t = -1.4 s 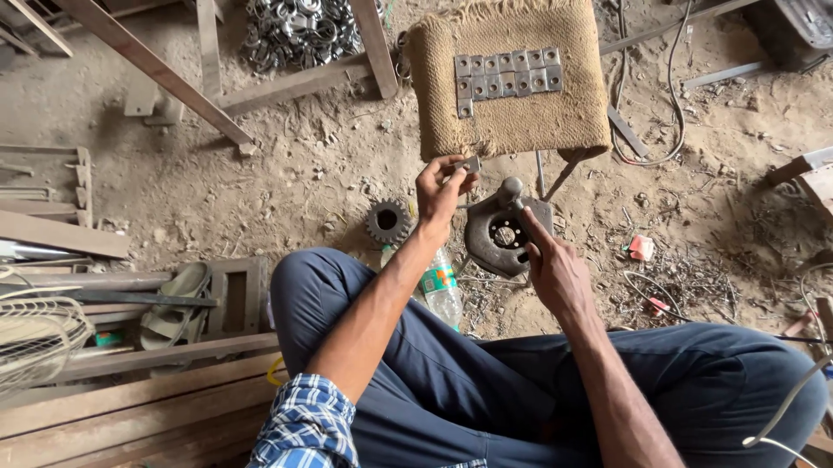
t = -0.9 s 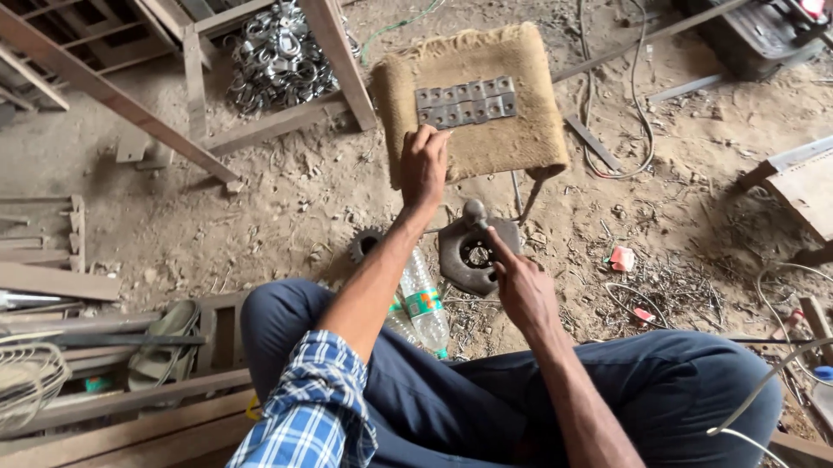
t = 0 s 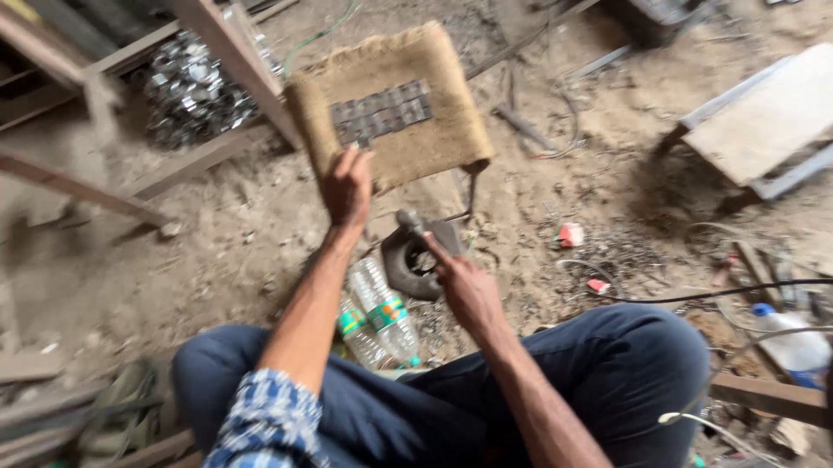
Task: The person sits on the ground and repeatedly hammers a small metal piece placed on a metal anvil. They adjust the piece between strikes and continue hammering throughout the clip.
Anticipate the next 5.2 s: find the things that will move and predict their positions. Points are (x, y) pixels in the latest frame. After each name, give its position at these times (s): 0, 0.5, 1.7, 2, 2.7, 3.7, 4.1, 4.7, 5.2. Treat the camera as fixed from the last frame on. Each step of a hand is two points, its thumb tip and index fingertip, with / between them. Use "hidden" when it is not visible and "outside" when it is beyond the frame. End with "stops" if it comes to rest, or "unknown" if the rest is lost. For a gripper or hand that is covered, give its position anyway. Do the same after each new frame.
ball-peen hammer with dark handle: (419, 234) (417, 235) (419, 235) (419, 236) (424, 243) (431, 269) (436, 271) (434, 272) (448, 274)
left hand: (362, 162)/(368, 153) (366, 158)/(371, 154) (364, 151)/(349, 140) (362, 152)/(352, 148) (387, 255)/(378, 233) (390, 266)/(388, 244) (383, 268)/(381, 242) (387, 257)/(392, 241) (408, 269)/(404, 231)
right hand: (436, 270)/(428, 234) (436, 267)/(428, 231) (435, 268)/(426, 231) (436, 266)/(426, 231) (459, 265)/(438, 238) (444, 263)/(452, 270) (439, 258)/(457, 274) (440, 277)/(429, 251) (465, 277)/(456, 255)

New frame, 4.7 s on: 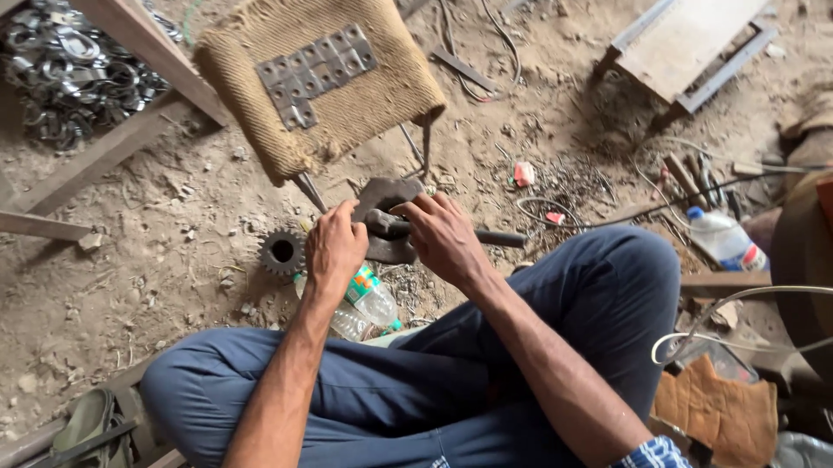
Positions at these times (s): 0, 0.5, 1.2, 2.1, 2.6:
ball-peen hammer with dark handle: (409, 229) (420, 229) (430, 209) (427, 186) (427, 186)
left hand: (351, 224)/(352, 207) (376, 233)/(364, 193) (383, 240)/(374, 207) (361, 233)/(359, 212) (353, 292)/(340, 287)
right hand: (413, 234)/(398, 209) (436, 230)/(423, 210) (461, 183)/(528, 150) (432, 194)/(461, 154) (434, 193)/(469, 151)

